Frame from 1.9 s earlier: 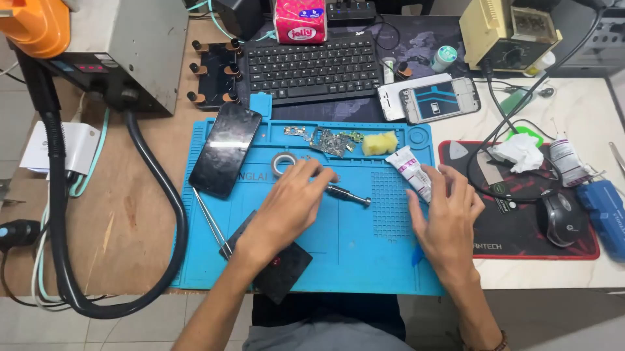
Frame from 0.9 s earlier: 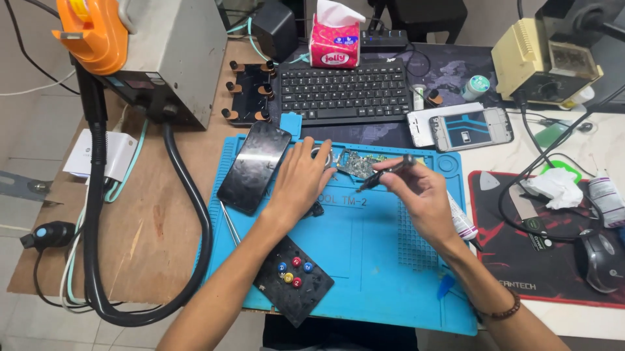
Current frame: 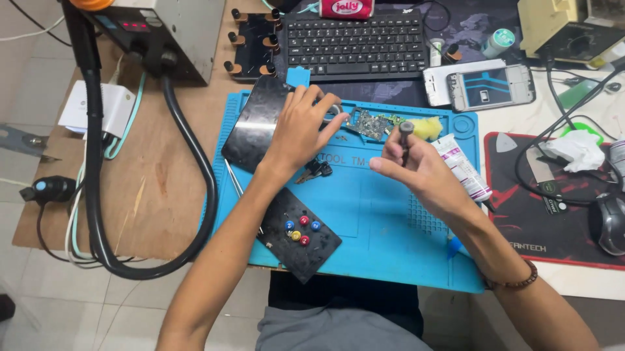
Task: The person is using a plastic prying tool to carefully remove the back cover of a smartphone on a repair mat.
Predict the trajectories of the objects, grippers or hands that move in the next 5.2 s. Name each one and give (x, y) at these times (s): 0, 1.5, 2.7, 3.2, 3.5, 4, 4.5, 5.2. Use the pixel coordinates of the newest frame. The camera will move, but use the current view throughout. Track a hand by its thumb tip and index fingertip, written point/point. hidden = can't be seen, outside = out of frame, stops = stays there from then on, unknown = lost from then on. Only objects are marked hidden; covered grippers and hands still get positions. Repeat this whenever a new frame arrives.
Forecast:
black and silver precision screwdriver: (405, 141) (396, 189) (485, 50) (487, 4) (491, 2) (473, 18) (480, 19) (491, 86)
black holder plate with colored knobs: (296, 234) (370, 191) (369, 200) stops
small black phone parts with flex cables: (315, 171) (327, 162) (456, 64) (456, 22) (459, 29) (450, 33) hidden hidden
left hand: (344, 116)/(337, 106) (319, 164)/(325, 142) (458, 56)/(462, 55) (460, 13)/(464, 12) (457, 19)/(462, 20) (437, 37)/(447, 40) (438, 33)/(447, 32) (439, 109)/(440, 111)
right hand: (370, 164)/(398, 157) (390, 227)/(405, 198) (457, 75)/(481, 71) (467, 32)/(480, 26) (477, 30)/(489, 23) (460, 46)/(472, 38) (458, 48)/(476, 36) (454, 98)/(480, 104)

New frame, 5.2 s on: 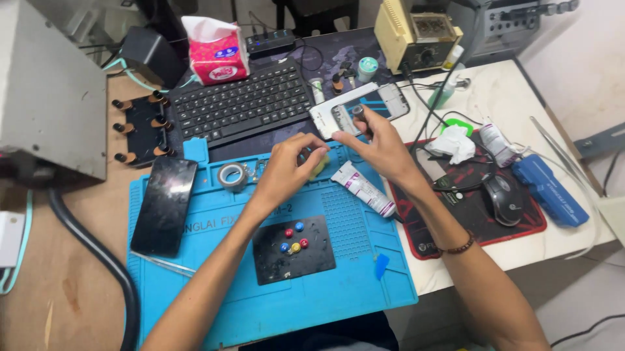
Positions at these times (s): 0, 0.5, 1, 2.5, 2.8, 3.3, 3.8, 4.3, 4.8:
black and silver precision screwdriver: (360, 118) (377, 136) (373, 125) (377, 149) (374, 150) (374, 153) stops
white glue tube with black tip: (364, 190) (364, 190) (364, 190) (364, 190) (364, 190) (359, 189) (351, 182) (338, 179) (338, 179)
yellow sponge: (318, 164) (312, 150) (314, 149) (289, 134) stops
metal tweezers: (168, 264) (168, 264) (168, 264) (168, 264) (168, 264) (168, 264) (168, 264) (168, 264) (205, 263)
left hand: (324, 151)/(326, 151) (310, 159)/(313, 158) (312, 169)/(317, 167) (279, 161)/(277, 152) (276, 161)/(276, 157) (268, 169)/(253, 172) (222, 158)/(241, 158) (196, 171)/(209, 172) (183, 192)/(198, 191)
right hand: (335, 136)/(359, 134) (370, 139)/(371, 128) (369, 128)/(376, 130) (365, 144)/(387, 140) (358, 145)/(378, 133) (340, 158)/(346, 156) (338, 192)/(346, 162) (228, 259)/(224, 246) (219, 265)/(226, 252)

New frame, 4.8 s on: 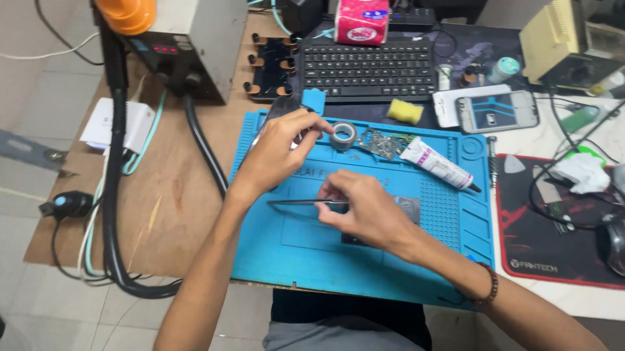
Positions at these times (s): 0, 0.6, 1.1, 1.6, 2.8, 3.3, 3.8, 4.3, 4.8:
metal tweezers: (311, 202) (508, 126) (517, 143) (516, 166) stops
black smartphone with cracked screen: (276, 122) (276, 122) (276, 122) (276, 122) (274, 137) (276, 111) (322, 131) (336, 126) (367, 114)
left hand: (318, 129)/(333, 132) (452, 154)/(457, 156) (447, 167)/(445, 167) (321, 126)/(317, 107) (302, 139)/(286, 102) (300, 100)/(278, 68) (308, 94)/(348, 116) (336, 100)/(315, 78) (399, 110)/(351, 69)
right hand: (318, 209)/(325, 200) (509, 145)/(513, 139) (512, 144)/(524, 139) (388, 156)/(391, 155) (334, 149)/(333, 121) (330, 146)/(331, 119) (363, 127)/(358, 126) (356, 174)/(345, 133) (375, 168)/(366, 136)

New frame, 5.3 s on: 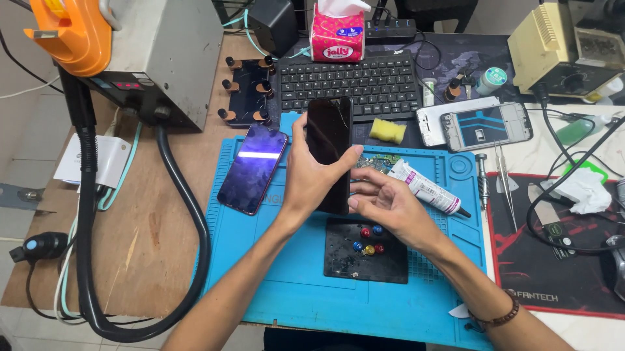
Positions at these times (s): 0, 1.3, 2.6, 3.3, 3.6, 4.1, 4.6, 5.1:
black smartphone with cracked screen: (329, 154) (358, 181) (332, 184) (328, 153) (319, 152) (318, 154) (312, 148) (313, 149)
left hand: (360, 149)/(313, 109) (386, 181)/(346, 134) (370, 210)/(374, 147) (345, 145)/(288, 119) (337, 141)/(271, 118) (335, 141)/(266, 119) (340, 147)/(262, 98) (339, 149)/(269, 95)
right hand: (350, 205)/(343, 177) (394, 161)/(388, 137) (360, 191)/(352, 166) (345, 206)/(348, 173) (362, 194)/(357, 163) (368, 183)/(358, 165) (353, 196)/(343, 176) (355, 201)/(347, 183)

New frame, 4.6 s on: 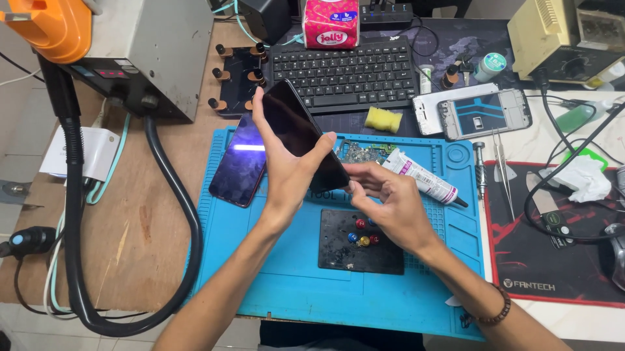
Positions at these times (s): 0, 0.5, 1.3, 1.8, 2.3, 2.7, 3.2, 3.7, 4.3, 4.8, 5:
black smartphone with cracked screen: (304, 137) (306, 138) (314, 152) (306, 149) (302, 144) (281, 132) (308, 146) (319, 152) (332, 156) (323, 177) (321, 186)
left hand: (333, 135)/(252, 85) (332, 137)/(259, 82) (315, 116)/(290, 81) (301, 113)/(278, 84) (316, 120)/(254, 94) (289, 102)/(233, 88) (322, 122)/(277, 95) (335, 129)/(296, 100) (352, 134)/(311, 102) (342, 176)/(324, 120) (339, 187)/(320, 131)
right hand: (348, 186)/(337, 165) (350, 191)/(341, 173) (343, 201)/(336, 173) (338, 204)/(329, 166) (339, 197)/(333, 154) (358, 271)/(361, 210) (358, 277)/(356, 239) (360, 249)/(368, 247) (360, 285)/(366, 208) (364, 284)/(360, 216) (363, 282)/(359, 215)

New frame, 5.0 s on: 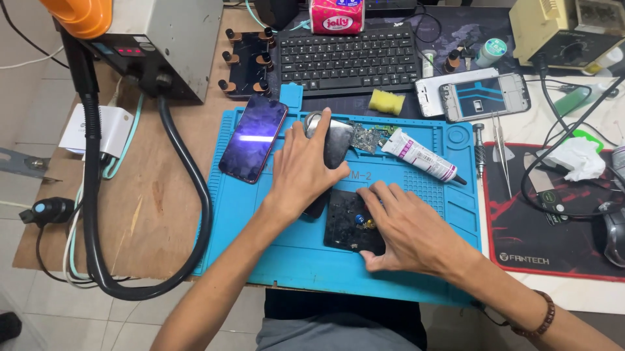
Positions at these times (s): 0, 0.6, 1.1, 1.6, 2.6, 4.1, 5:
black holder plate with colored knobs: (365, 222) (388, 223) (398, 211) (403, 223) (390, 224) (229, 125) (226, 124)
black smartphone with cracked screen: (327, 164) (325, 182) (343, 175) (357, 159) (354, 178) stops
smartphone with purple reflective screen: (253, 138) (253, 138) (253, 138) (253, 138) (336, 147) (359, 140) (359, 140)
left hand: (345, 165)/(327, 112) (340, 183)/(319, 130) (355, 174)/(335, 132) (372, 157)/(350, 125) (356, 166)/(335, 117) (196, 97)/(208, 98) (194, 99)/(200, 91)
right hand: (366, 257)/(362, 194) (389, 255)/(385, 196) (398, 245)/(396, 183) (401, 257)/(398, 197) (392, 256)/(384, 195) (243, 157)/(237, 100) (244, 153)/(238, 114)

